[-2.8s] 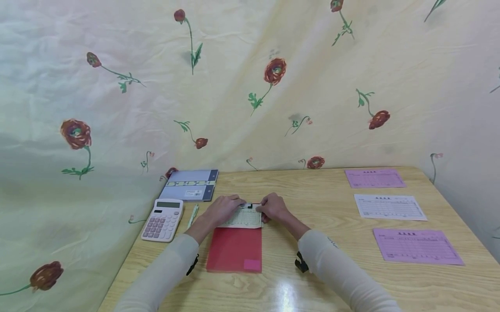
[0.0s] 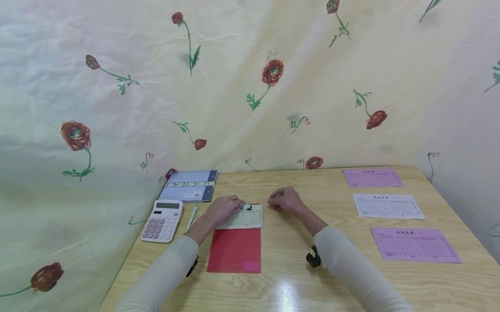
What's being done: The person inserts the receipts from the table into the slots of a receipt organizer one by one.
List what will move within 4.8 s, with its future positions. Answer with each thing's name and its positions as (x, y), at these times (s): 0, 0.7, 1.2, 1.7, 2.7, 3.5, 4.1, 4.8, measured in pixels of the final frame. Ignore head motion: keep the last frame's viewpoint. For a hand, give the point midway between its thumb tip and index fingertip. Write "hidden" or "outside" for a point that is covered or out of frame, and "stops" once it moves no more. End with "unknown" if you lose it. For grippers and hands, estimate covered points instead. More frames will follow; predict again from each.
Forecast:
pink receipt: (373, 178) (373, 178) (373, 178) (373, 178) (373, 178) (373, 178) (372, 181) (373, 164)
right hand: (277, 201) (297, 190) (330, 180) (367, 170) (405, 176) (403, 178) (401, 177) (402, 164)

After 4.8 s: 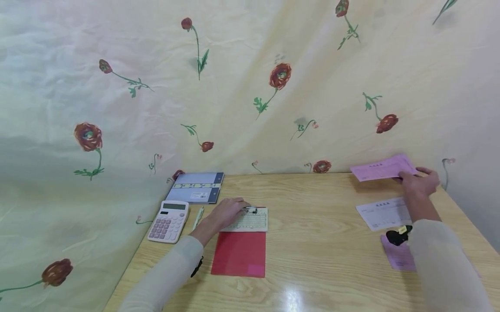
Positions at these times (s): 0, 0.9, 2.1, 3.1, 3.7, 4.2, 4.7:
pink receipt: (383, 169) (337, 189) (304, 218) (304, 218) (304, 217) (305, 217) (300, 215)
right hand: (414, 170) (362, 188) (340, 215) (328, 203) (327, 210) (329, 208) (325, 201)

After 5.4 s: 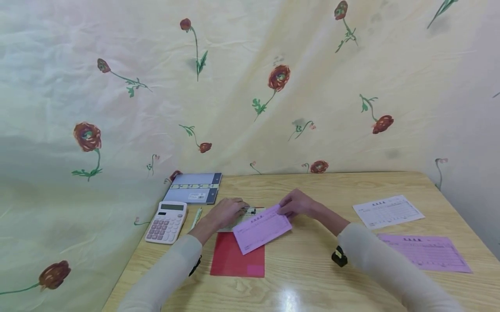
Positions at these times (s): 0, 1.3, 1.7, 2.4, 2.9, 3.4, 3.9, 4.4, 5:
pink receipt: (262, 229) (244, 229) (243, 226) (244, 221) stops
right hand: (287, 212) (270, 219) (270, 218) (271, 217) (271, 217) (270, 216) (271, 216) (279, 202) (290, 189)

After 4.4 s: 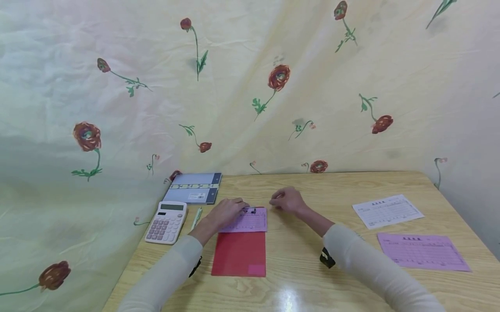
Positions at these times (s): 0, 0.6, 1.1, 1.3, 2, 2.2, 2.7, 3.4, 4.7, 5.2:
white receipt: (388, 211) (388, 211) (388, 211) (388, 211) (388, 211) (388, 211) (387, 212) (388, 209) (378, 206) (359, 198)
right hand: (279, 202) (290, 189) (323, 186) (351, 182) (401, 195) (403, 199) (406, 201) (409, 202) (409, 194) (387, 184)

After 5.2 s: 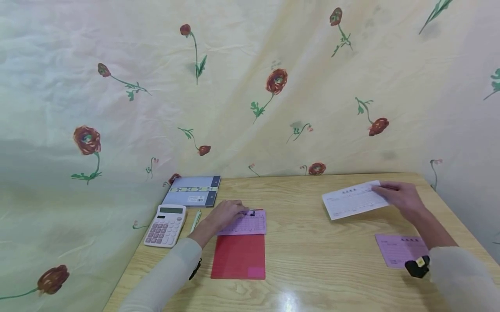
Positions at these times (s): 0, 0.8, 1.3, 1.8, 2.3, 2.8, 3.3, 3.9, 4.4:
white receipt: (356, 199) (304, 209) (276, 222) (268, 228) (252, 231) (243, 229) (242, 228) (243, 224) (244, 222)
right hand: (384, 186) (327, 194) (300, 208) (294, 215) (279, 219) (270, 219) stops

